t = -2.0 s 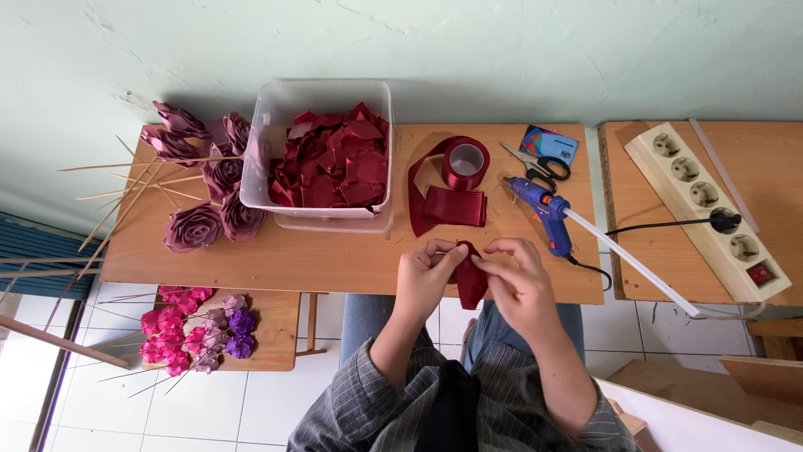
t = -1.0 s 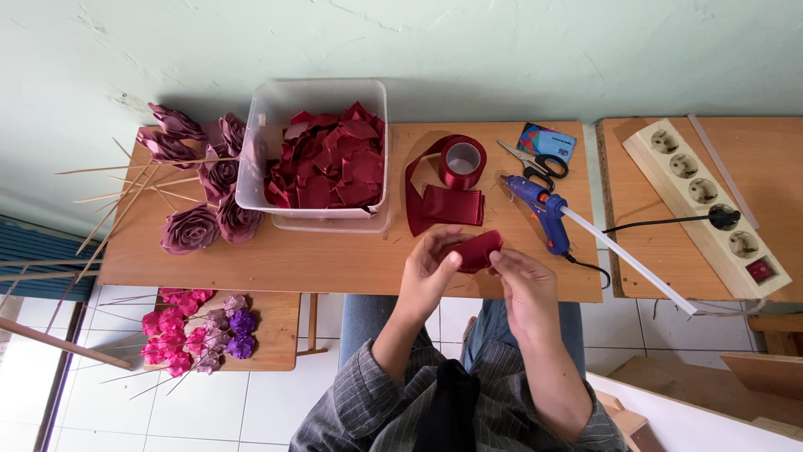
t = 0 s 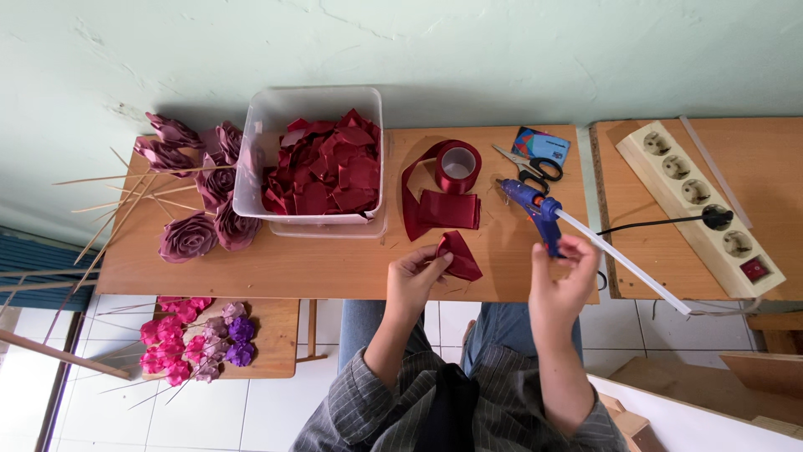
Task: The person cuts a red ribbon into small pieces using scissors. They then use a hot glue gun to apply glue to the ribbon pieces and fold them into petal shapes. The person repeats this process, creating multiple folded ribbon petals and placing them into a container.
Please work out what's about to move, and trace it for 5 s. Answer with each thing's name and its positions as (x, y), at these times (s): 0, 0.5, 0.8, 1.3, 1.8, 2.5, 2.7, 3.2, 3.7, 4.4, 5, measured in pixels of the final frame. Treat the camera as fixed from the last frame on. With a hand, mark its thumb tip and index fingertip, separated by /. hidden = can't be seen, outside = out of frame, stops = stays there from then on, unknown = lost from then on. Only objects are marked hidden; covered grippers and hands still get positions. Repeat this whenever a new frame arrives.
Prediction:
blue hot glue gun: (534, 206) (530, 210) (525, 254) (515, 258) (515, 258) (522, 255) (522, 254) (523, 254) (518, 265) stops
red satin ribbon piece: (459, 256) (457, 259) (453, 256) (455, 260) (455, 260) (452, 257) (452, 257) (452, 258) (447, 247) stops
left hand: (451, 258)/(448, 251) (442, 260)/(443, 247) (439, 257)/(440, 248) (443, 258)/(444, 248) (443, 257)/(445, 248) (439, 256)/(441, 247) (438, 257)/(440, 247) (439, 257)/(439, 244) (435, 245)/(434, 233) stops
right hand: (539, 245)/(565, 234) (519, 230)/(540, 221) (502, 266)/(516, 274) (496, 269)/(515, 285) (499, 269)/(518, 289) (510, 266)/(526, 286) (510, 268)/(526, 286) (513, 268)/(526, 287) (501, 272)/(525, 295) stops

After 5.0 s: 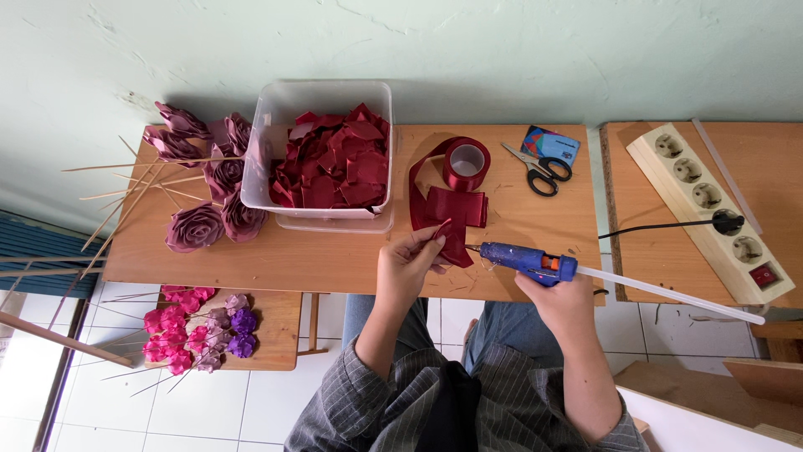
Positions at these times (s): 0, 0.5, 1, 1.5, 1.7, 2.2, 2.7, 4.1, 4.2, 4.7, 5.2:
blue hot glue gun: (528, 260) (534, 209) (537, 192) stops
red satin ribbon piece: (453, 245) (453, 244) (450, 237) (480, 240) (483, 240) (483, 235) (478, 237) (487, 244) (488, 242) (484, 254) (489, 262)
left hand: (441, 242)/(441, 230) (442, 242)/(442, 233) (438, 237)/(438, 229) (468, 244)/(467, 229) (465, 249)/(453, 212) (482, 267)/(486, 264) (484, 266)/(481, 262) (487, 263)/(440, 254) (486, 263)/(441, 255) (459, 263)/(436, 230) (459, 271)/(453, 220)
right hand: (511, 270)/(537, 294) (527, 208)/(546, 219) (520, 224)/(577, 203) (492, 267)/(516, 231) (497, 265)/(524, 228) (494, 266)/(521, 231) (494, 271)/(506, 253) (495, 264)/(510, 253) (498, 263)/(513, 253) (553, 258)/(518, 230) (567, 257)/(498, 250)

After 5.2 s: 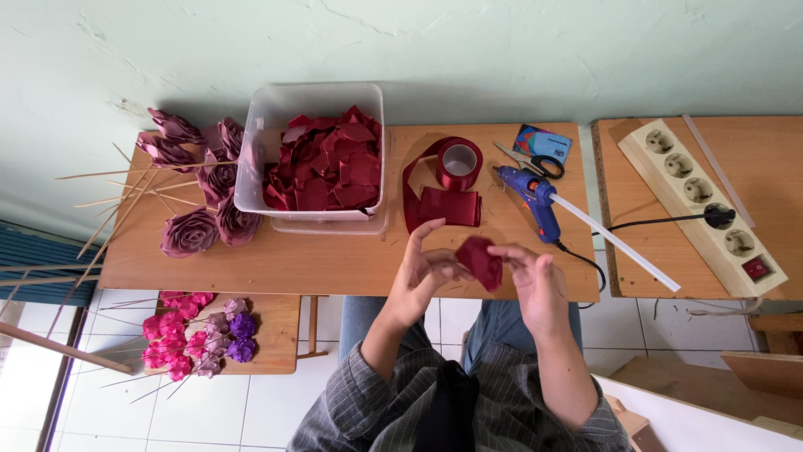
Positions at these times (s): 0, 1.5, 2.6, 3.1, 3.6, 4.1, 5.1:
red satin ribbon piece: (481, 261) (489, 243) (481, 248) (444, 210) hidden hidden hidden
red satin ribbon piece: (449, 206) (449, 206) (449, 206) hidden hidden hidden (448, 226)
left hand: (450, 271)/(444, 221) (476, 270)/(472, 264) (469, 260)/(427, 252) (431, 263)/(410, 225) (386, 252)/(379, 238) (390, 251)/(393, 245) (456, 240)/(449, 235)
right hand: (557, 255)/(489, 249) (483, 271)/(490, 268) (479, 262)/(508, 267) (443, 228)/(469, 206) (347, 132)/(349, 120) (422, 208)/(414, 205) (463, 250)/(456, 247)

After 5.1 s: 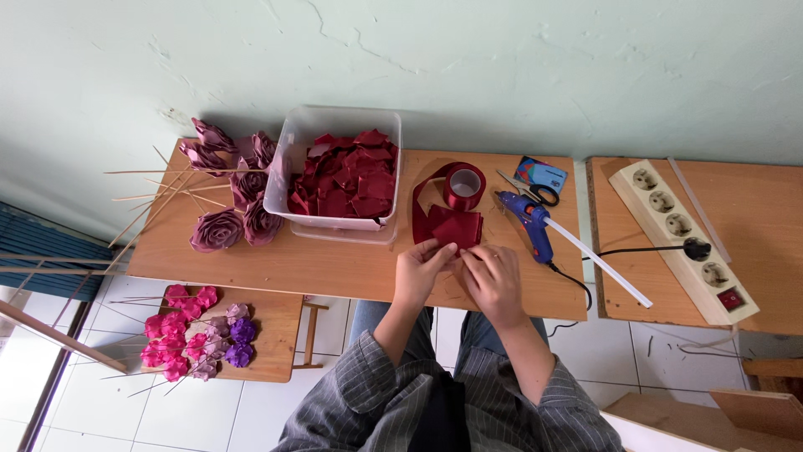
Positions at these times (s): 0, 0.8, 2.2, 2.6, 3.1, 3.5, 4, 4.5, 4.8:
blue hot glue gun: (527, 215) (521, 213) (526, 241) (526, 242) (526, 241) (519, 256) (517, 257) (508, 259) (523, 226)
red satin ribbon piece: (452, 236) (453, 238) (447, 237) (448, 237) (449, 234) (436, 220) stops
left hand: (457, 249)/(452, 245) (444, 233)/(438, 228) (439, 227)/(434, 223) (441, 228)/(435, 224) (438, 224)/(435, 221) (417, 215)/(416, 215) (414, 212)/(413, 214) (412, 215)/(411, 217) (412, 218)/(411, 220)
right hand: (464, 256)/(458, 252) (511, 229)/(533, 227) (507, 241)/(519, 250) (508, 247)/(521, 257) (513, 247)/(524, 262) (507, 263)/(520, 280) (503, 264)/(522, 287) (498, 268)/(523, 289) (505, 225)/(528, 240)

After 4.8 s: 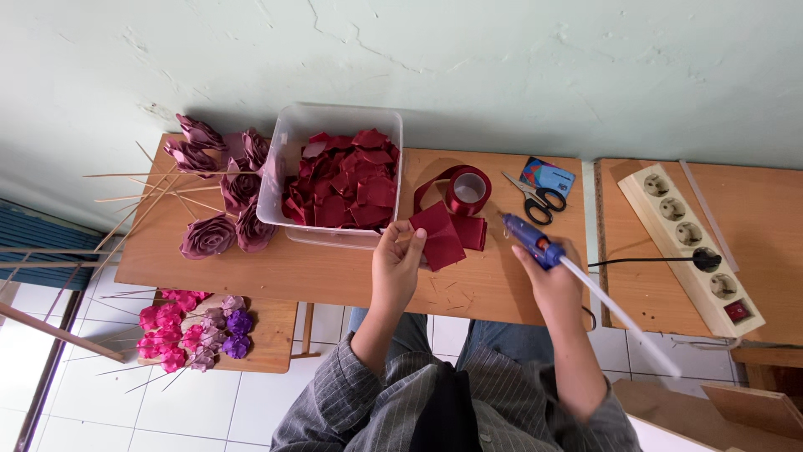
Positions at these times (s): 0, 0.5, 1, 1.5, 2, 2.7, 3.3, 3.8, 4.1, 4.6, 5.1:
blue hot glue gun: (533, 241) (528, 216) stops
red satin ribbon piece: (438, 237) (437, 240) (463, 254) (489, 251) (497, 242) (500, 249) (492, 242) (489, 252) (474, 262) (477, 273) (469, 280)
left hand: (416, 233)/(415, 234) (419, 233)/(418, 235) (448, 244)/(445, 244) (481, 275)/(466, 235) (487, 279)/(480, 258) (489, 276)/(486, 256) (484, 268)/(479, 248) (473, 263)/(461, 238) (472, 250)/(469, 240) (474, 262)/(471, 254) (463, 257)/(465, 258)
right hand: (515, 242)/(538, 255) (506, 237)/(555, 223) (499, 286)/(488, 268) (505, 282)/(501, 273) (493, 270)/(496, 264) (492, 265)/(495, 259) (485, 266)/(488, 257) (483, 269)/(483, 269) (469, 279)/(471, 280) (493, 263)/(498, 254) (488, 266)/(485, 259)

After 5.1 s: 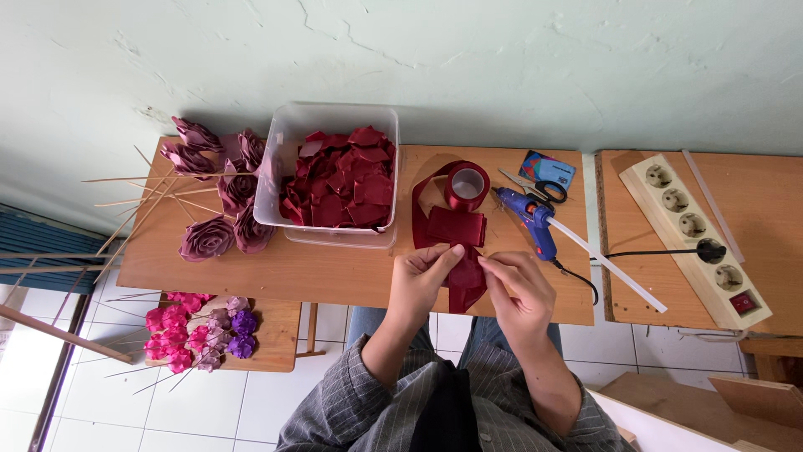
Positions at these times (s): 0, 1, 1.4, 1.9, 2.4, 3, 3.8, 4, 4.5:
blue hot glue gun: (529, 212) (529, 212) (529, 212) (529, 212) (529, 212) (525, 213) (520, 259) stops
red satin ribbon piece: (465, 277) (459, 274) (464, 275) (473, 248) (472, 261) (458, 259) stops
left hand: (459, 255)/(462, 256) (463, 243)/(467, 244) (474, 256)/(476, 254) (477, 271)/(459, 240) (469, 263)/(463, 256) (450, 257)/(450, 245) stops
right hand: (484, 264)/(480, 257) (489, 267)/(483, 252) (470, 275)/(473, 274) (488, 254)/(491, 256) (480, 266)/(495, 242) (514, 229)/(537, 227) (505, 270)/(512, 275) (504, 272)/(511, 275) (505, 272)/(513, 284)

